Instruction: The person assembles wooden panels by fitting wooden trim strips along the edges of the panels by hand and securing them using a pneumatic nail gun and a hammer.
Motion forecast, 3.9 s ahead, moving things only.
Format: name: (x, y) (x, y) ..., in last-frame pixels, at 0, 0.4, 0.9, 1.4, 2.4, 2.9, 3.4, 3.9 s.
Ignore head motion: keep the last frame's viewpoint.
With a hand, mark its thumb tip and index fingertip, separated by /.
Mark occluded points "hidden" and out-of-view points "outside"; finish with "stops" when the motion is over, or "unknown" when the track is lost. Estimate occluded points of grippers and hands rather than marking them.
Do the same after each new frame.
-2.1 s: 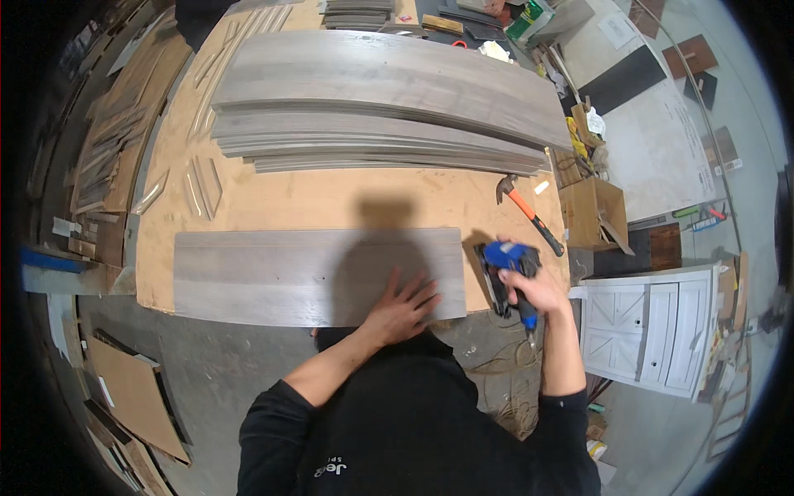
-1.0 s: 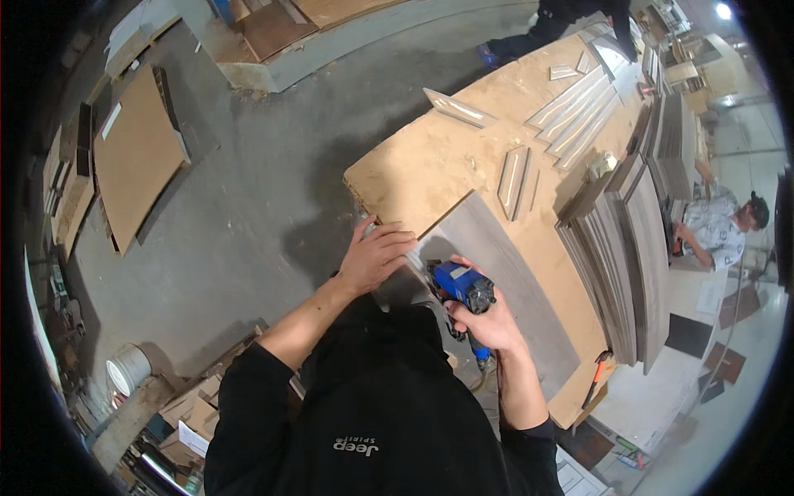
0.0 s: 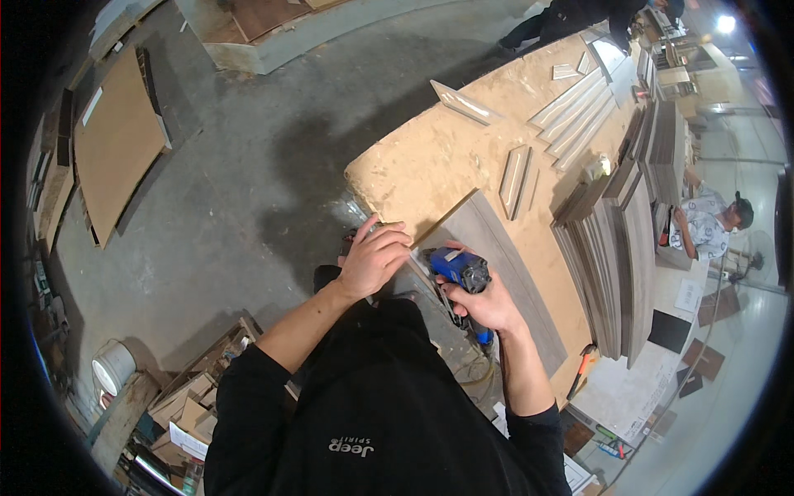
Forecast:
blue pneumatic nail gun: (460, 278) (455, 282) (476, 326) (481, 352) (507, 246) (503, 243) (512, 241) (513, 240)
grey wooden panel with trim: (494, 279) (490, 285) (504, 300) (529, 319) (529, 292) (524, 291) (529, 301) (528, 306)
left hand: (406, 257)/(407, 253) (405, 261)/(406, 258) (416, 261)/(415, 254) (417, 243)/(405, 236) (448, 224)/(448, 212) stops
right hand: (445, 287)/(446, 248) (440, 292)/(438, 255) (461, 339)/(471, 293) (466, 359)/(483, 320) (494, 244)/(501, 218) (490, 244)/(499, 216) (499, 243)/(507, 213) (498, 242)/(508, 212)

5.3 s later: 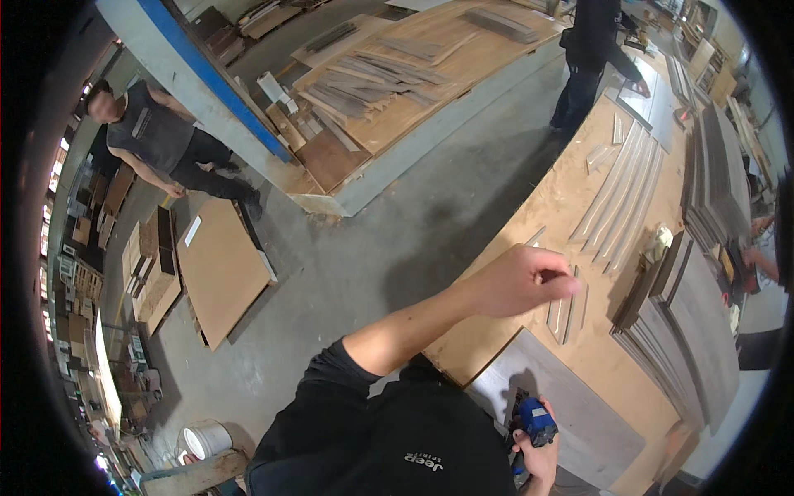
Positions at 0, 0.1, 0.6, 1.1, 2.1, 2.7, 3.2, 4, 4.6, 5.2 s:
blue pneumatic nail gun: (531, 425) (533, 424) hidden hidden (522, 473) (513, 457) (541, 477) (570, 493) (573, 493) (592, 450)
grey wooden panel with trim: (558, 412) (558, 412) hidden hidden (564, 424) (560, 416) (561, 417) (568, 427) (573, 423) (566, 423)
left hand: (572, 289)/(559, 290) (598, 348)/(587, 341) outside unknown
right hand: (517, 436)/(542, 399) (519, 433)/(541, 399) (517, 437)/(530, 404) (520, 442)/(537, 407) (508, 475)/(534, 448) (500, 456)/(524, 431) (532, 476)/(559, 456) (567, 489)/(586, 474) (571, 491)/(589, 474) (585, 450)/(603, 426)

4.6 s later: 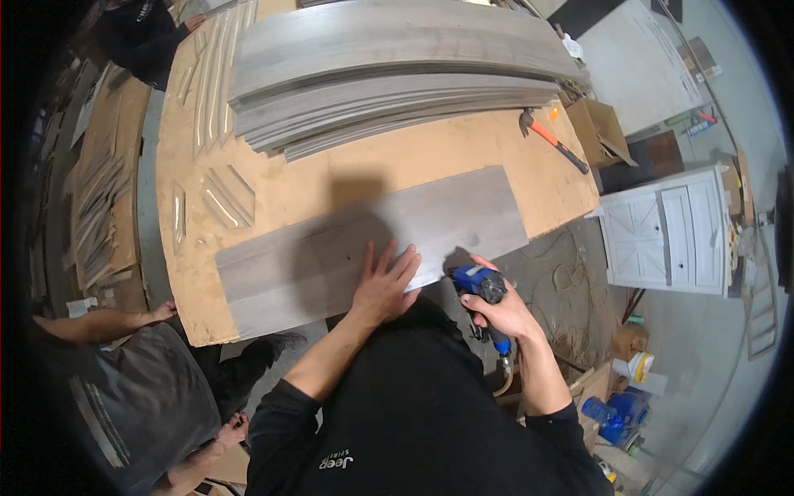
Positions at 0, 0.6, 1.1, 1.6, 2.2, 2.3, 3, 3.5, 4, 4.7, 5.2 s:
blue pneumatic nail gun: (480, 293) (393, 254) (330, 238) (390, 214) (405, 213) (405, 212) (466, 193) (541, 179) (553, 186) (559, 185) (546, 217)
grey wooden panel with trim: (378, 247) (369, 259) (354, 265) (359, 262) (375, 258) (375, 257) (376, 255) (385, 247) (387, 253) (376, 262) (375, 261)
left hand: (416, 290)/(418, 257) (306, 237)/(298, 232) (306, 230)/(298, 226) (312, 227)/(305, 224) (361, 213)/(356, 209) (358, 215)/(353, 211) (354, 212)/(350, 211) (324, 230)/(321, 215) (215, 287)/(214, 291) (220, 283)/(220, 294) (219, 281)/(219, 292)
right hand: (464, 298)/(470, 260) (371, 268)/(375, 223) (308, 250)/(316, 220) (367, 224)/(375, 204) (387, 224)/(390, 200) (385, 223)/(391, 198) (450, 198)/(454, 192) (534, 180)/(544, 149) (512, 210)/(511, 203) (554, 188)/(556, 164) (540, 220)/(536, 205)

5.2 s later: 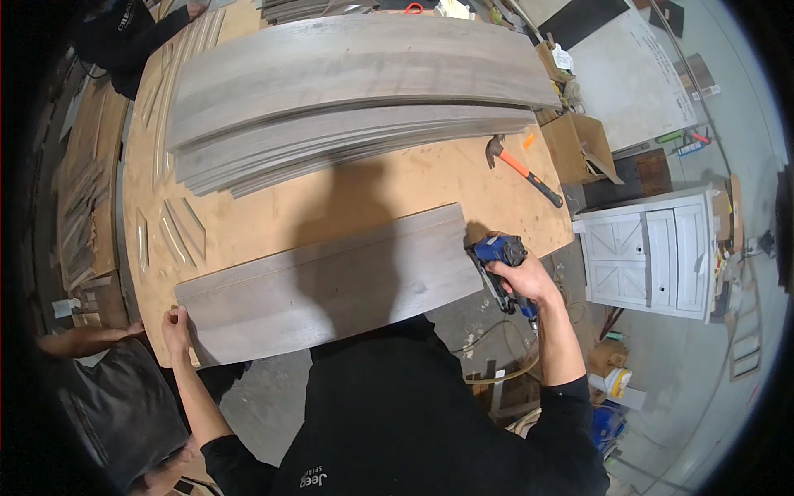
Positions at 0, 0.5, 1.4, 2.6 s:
blue pneumatic nail gun: (501, 262) (430, 277) (192, 331) hidden
grey wooden panel with trim: (331, 288) (324, 284) (267, 303) (295, 278)
left hand: (182, 304)/(182, 314) (200, 314)/(191, 305) (214, 333)/(202, 329) (204, 284)/(198, 288)
right hand: (492, 266)/(491, 247) (417, 285)/(417, 238) (195, 348)/(187, 316) (438, 180)/(453, 172)

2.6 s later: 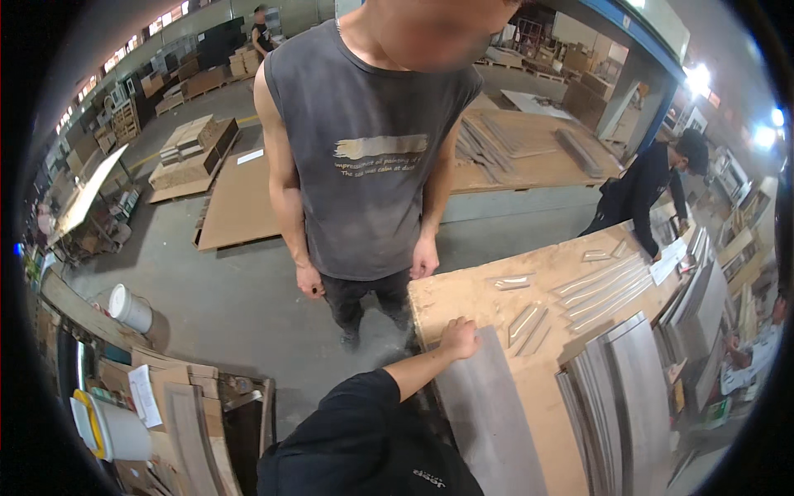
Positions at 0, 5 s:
grey wooden panel with trim: (489, 418) (471, 398)
left hand: (480, 337)/(472, 327) (419, 310)/(423, 313)

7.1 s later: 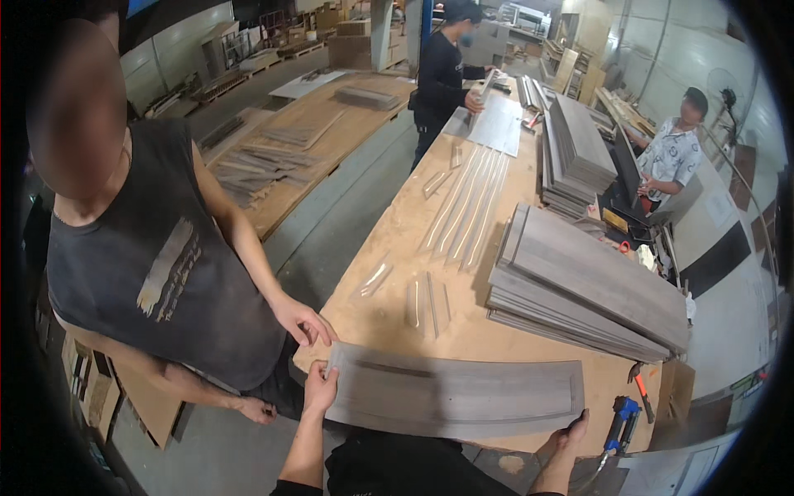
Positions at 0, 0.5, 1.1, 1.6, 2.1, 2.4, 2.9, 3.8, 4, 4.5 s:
grey wooden panel with trim: (457, 397) (457, 399) (450, 392) (463, 408) (464, 408) (449, 403) (425, 388) (427, 387) (432, 392) (465, 405)
left hand: (337, 367)/(332, 365) (336, 370)/(332, 369) (265, 297)/(280, 290) (260, 305)/(268, 302) (254, 302)/(254, 297) (267, 317)/(269, 316) (278, 331)/(295, 333) (399, 392)/(402, 376) (440, 411)/(450, 398) (495, 417)/(514, 411)
right hand: (589, 407)/(578, 400) (586, 410)/(573, 403) (604, 402)/(587, 396) (593, 423)/(585, 425) (593, 423)/(586, 428) (596, 430)/(594, 428) (611, 423)/(604, 420) (616, 418)/(607, 421) (614, 418)/(606, 420) (587, 418)/(580, 422)

